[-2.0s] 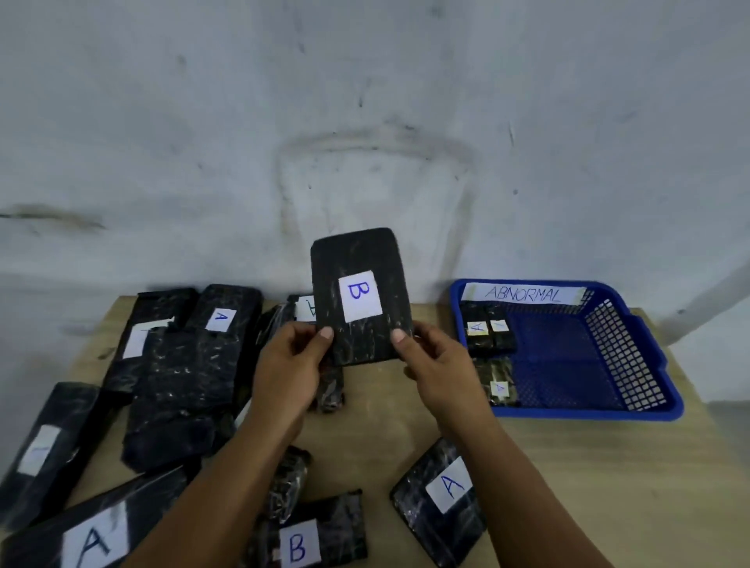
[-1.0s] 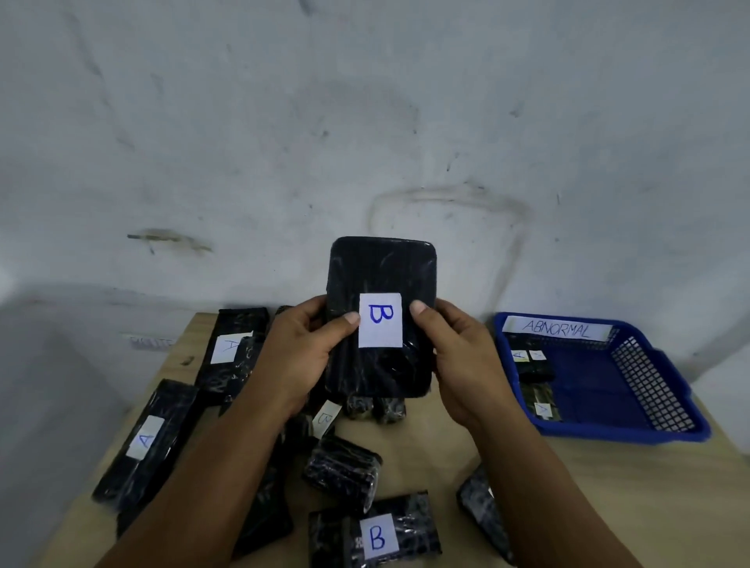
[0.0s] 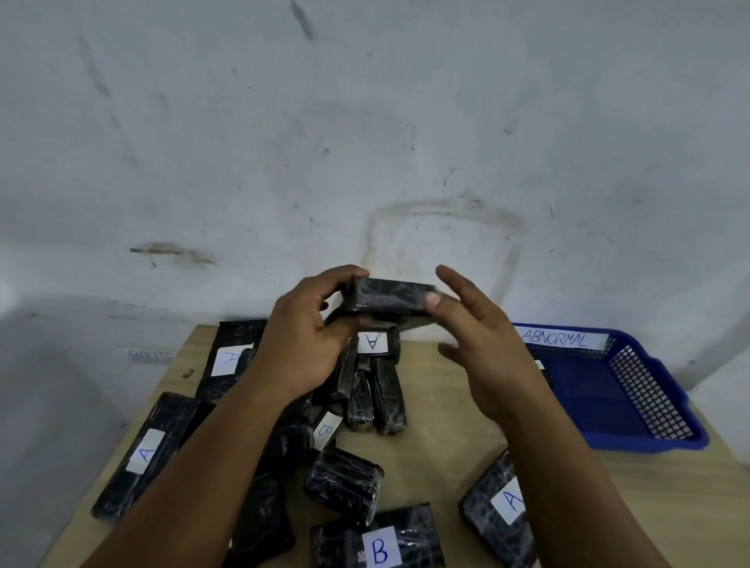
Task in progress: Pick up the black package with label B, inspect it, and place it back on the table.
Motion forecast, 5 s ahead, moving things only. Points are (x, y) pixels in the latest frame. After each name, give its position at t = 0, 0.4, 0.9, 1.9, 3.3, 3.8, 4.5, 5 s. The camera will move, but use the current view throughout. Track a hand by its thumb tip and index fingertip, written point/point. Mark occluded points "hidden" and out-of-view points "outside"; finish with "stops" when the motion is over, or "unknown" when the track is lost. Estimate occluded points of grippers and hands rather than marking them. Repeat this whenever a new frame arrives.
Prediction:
black rounded package labeled B: (390, 301) (396, 301) (404, 287) (398, 333) (395, 298) (396, 322) (370, 301) (373, 332)
left hand: (364, 313)/(368, 269) (385, 306)/(369, 259) (381, 308)/(353, 273) (387, 326)/(375, 309) (384, 324)/(364, 280) (366, 338)/(371, 327) (322, 298)/(314, 302) (331, 312)/(333, 304)
right hand: (424, 293)/(432, 261) (424, 311)/(427, 289) (422, 322)/(445, 295) (419, 306)/(420, 294) (419, 325)/(417, 304) (412, 322)/(411, 313) (413, 320)/(443, 304) (418, 326)/(415, 308)

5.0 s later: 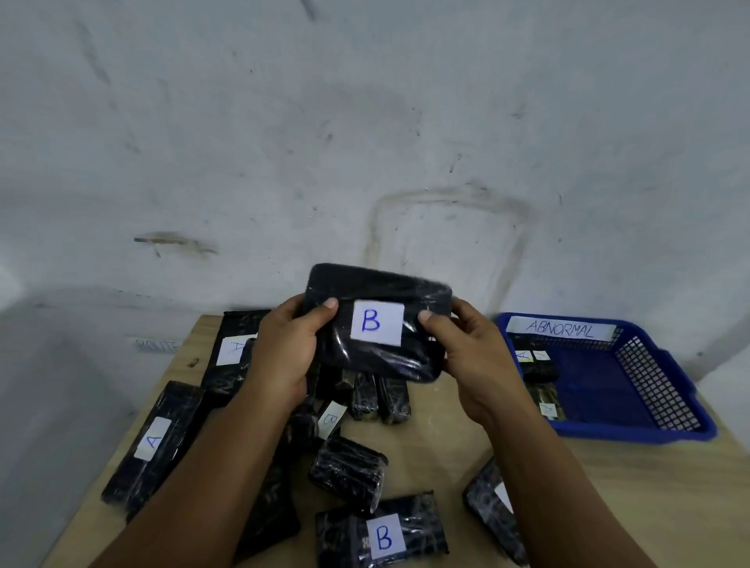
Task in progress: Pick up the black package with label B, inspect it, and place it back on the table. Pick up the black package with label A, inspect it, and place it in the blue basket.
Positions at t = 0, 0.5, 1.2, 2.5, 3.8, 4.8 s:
black rounded package labeled B: (377, 322) (367, 313) (362, 310) (369, 319) (404, 376) (452, 328)
flat black package labeled A: (345, 381) (345, 381) (345, 381) (345, 381) (345, 381) (381, 309)
left hand: (335, 302)/(337, 294) (345, 294)/(331, 270) (332, 313)/(326, 278) (349, 324)/(324, 291) (354, 365)/(351, 369) (359, 373)/(347, 357)
right hand: (423, 316)/(420, 298) (411, 297)/(424, 278) (418, 295)/(420, 292) (418, 305)/(424, 296) (408, 425)/(396, 392) (430, 375)/(442, 357)

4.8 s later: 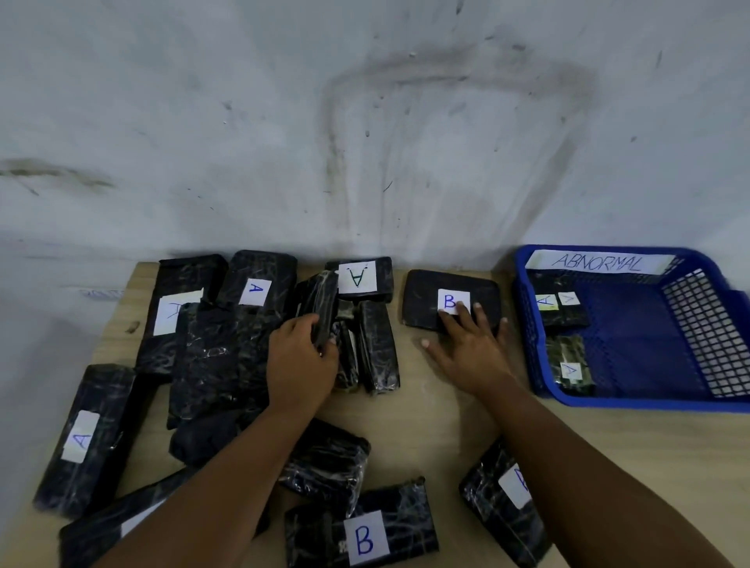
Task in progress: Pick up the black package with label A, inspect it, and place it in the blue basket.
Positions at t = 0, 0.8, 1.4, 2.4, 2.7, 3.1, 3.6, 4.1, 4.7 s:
black rounded package labeled B: (451, 302) (443, 287) hidden hidden hidden hidden hidden hidden hidden
flat black package labeled A: (322, 309) (313, 291) hidden hidden hidden hidden hidden hidden hidden
left hand: (331, 341)/(315, 319) (314, 317)/(305, 292) (310, 331)/(250, 256) (221, 275)/(225, 265) (210, 253)/(210, 208) (239, 275)/(232, 262) (194, 252)/(170, 191) (244, 285)/(163, 193) (184, 234)/(172, 207)
right hand: (424, 336)/(441, 307) (421, 309)/(447, 281) (386, 315)/(382, 302) (371, 330)/(367, 307) (386, 306)/(372, 289) (366, 273)/(404, 226) (419, 261)/(471, 179) (398, 305)/(441, 206) (415, 219)/(423, 181)

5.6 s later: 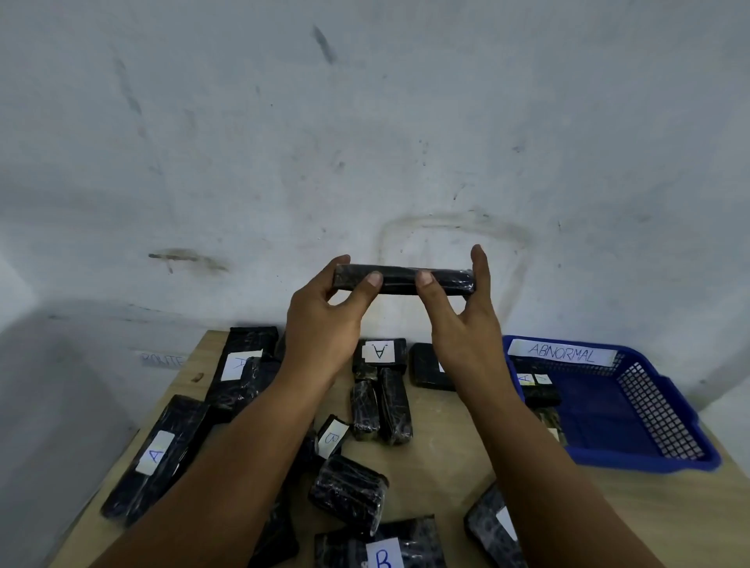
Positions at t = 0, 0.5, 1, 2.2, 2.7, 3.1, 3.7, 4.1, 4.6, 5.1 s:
flat black package labeled A: (403, 280) (401, 263) (403, 284) (397, 315) (396, 308) (401, 296) (396, 321) (400, 327) (399, 317) (395, 316)
left hand: (375, 271)/(356, 253) (380, 286)/(347, 241) (365, 297)/(329, 256) (378, 284)/(372, 268) (372, 289)/(370, 282) (369, 297)/(362, 286) (375, 310)/(376, 299) (379, 312)/(382, 295) (375, 305)/(369, 292) (374, 314)/(366, 313)
right hand: (426, 271)/(477, 240) (446, 279)/(440, 263) (449, 287)/(440, 277) (417, 296)/(415, 287) (414, 292)/(418, 280) (413, 301)/(411, 288) (413, 324)/(404, 315) (421, 314)/(421, 296) (421, 302)/(430, 283) (421, 338)/(436, 310)

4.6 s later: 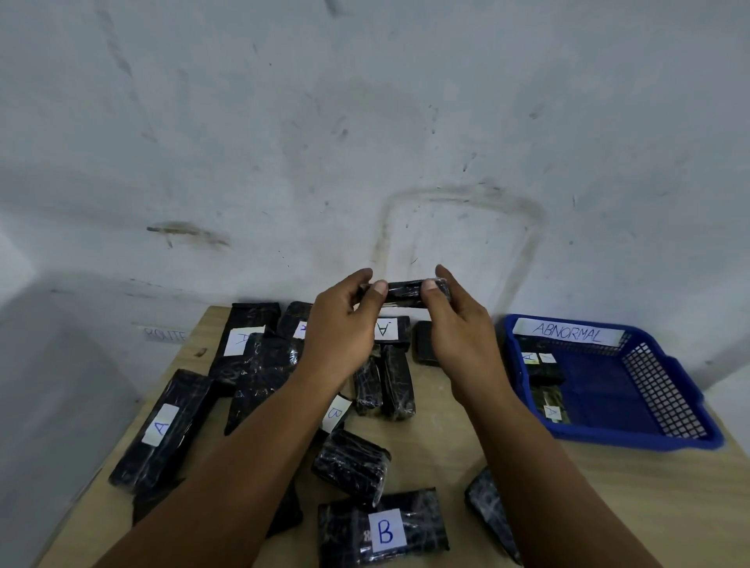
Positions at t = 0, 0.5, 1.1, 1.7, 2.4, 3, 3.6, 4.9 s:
flat black package labeled A: (405, 293) (401, 293) (399, 335) (476, 342) (599, 354) (612, 375) (622, 365) (617, 377)
long narrow black package: (397, 382) (397, 382) (397, 382) (397, 382) (397, 382) (397, 382) (397, 382) (416, 323)
left hand: (381, 280)/(374, 267) (379, 290)/(371, 289) (375, 299)/(381, 301) (414, 356)/(412, 349) (476, 412)/(470, 401) (487, 415)/(485, 399) (486, 427)/(484, 406) (379, 363)/(357, 305)
right hand: (428, 277)/(437, 258) (427, 315)/(443, 286) (425, 323)/(411, 330) (469, 368)/(477, 341) (579, 368)/(591, 361) (574, 392)/(584, 384) (582, 387)/(593, 360) (447, 358)/(459, 332)

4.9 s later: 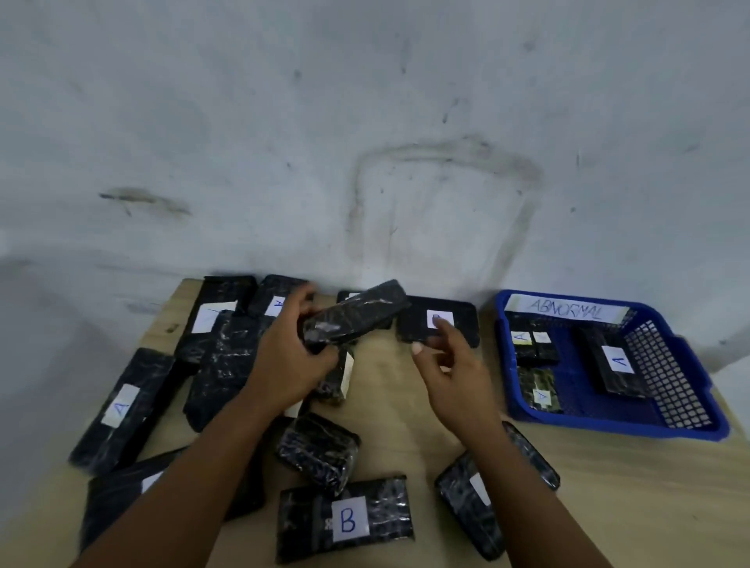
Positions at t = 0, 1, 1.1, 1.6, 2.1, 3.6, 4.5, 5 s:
long narrow black package: (354, 314) (340, 256) (349, 254) (355, 244) (361, 262) (373, 279) (366, 283) (360, 275)
left hand: (338, 349)/(315, 284) (283, 256)/(254, 223) (289, 255)/(262, 211) (293, 249)/(282, 196) (307, 248)/(307, 240) (340, 288)/(292, 232) (328, 285)/(308, 254) (333, 288)/(287, 229)
right hand: (414, 345)/(432, 314) (367, 260)/(394, 235) (376, 257)/(383, 243) (401, 239)/(433, 209) (365, 268)/(387, 253) (375, 285)/(427, 241) (376, 283)/(411, 262) (398, 281)/(422, 247)

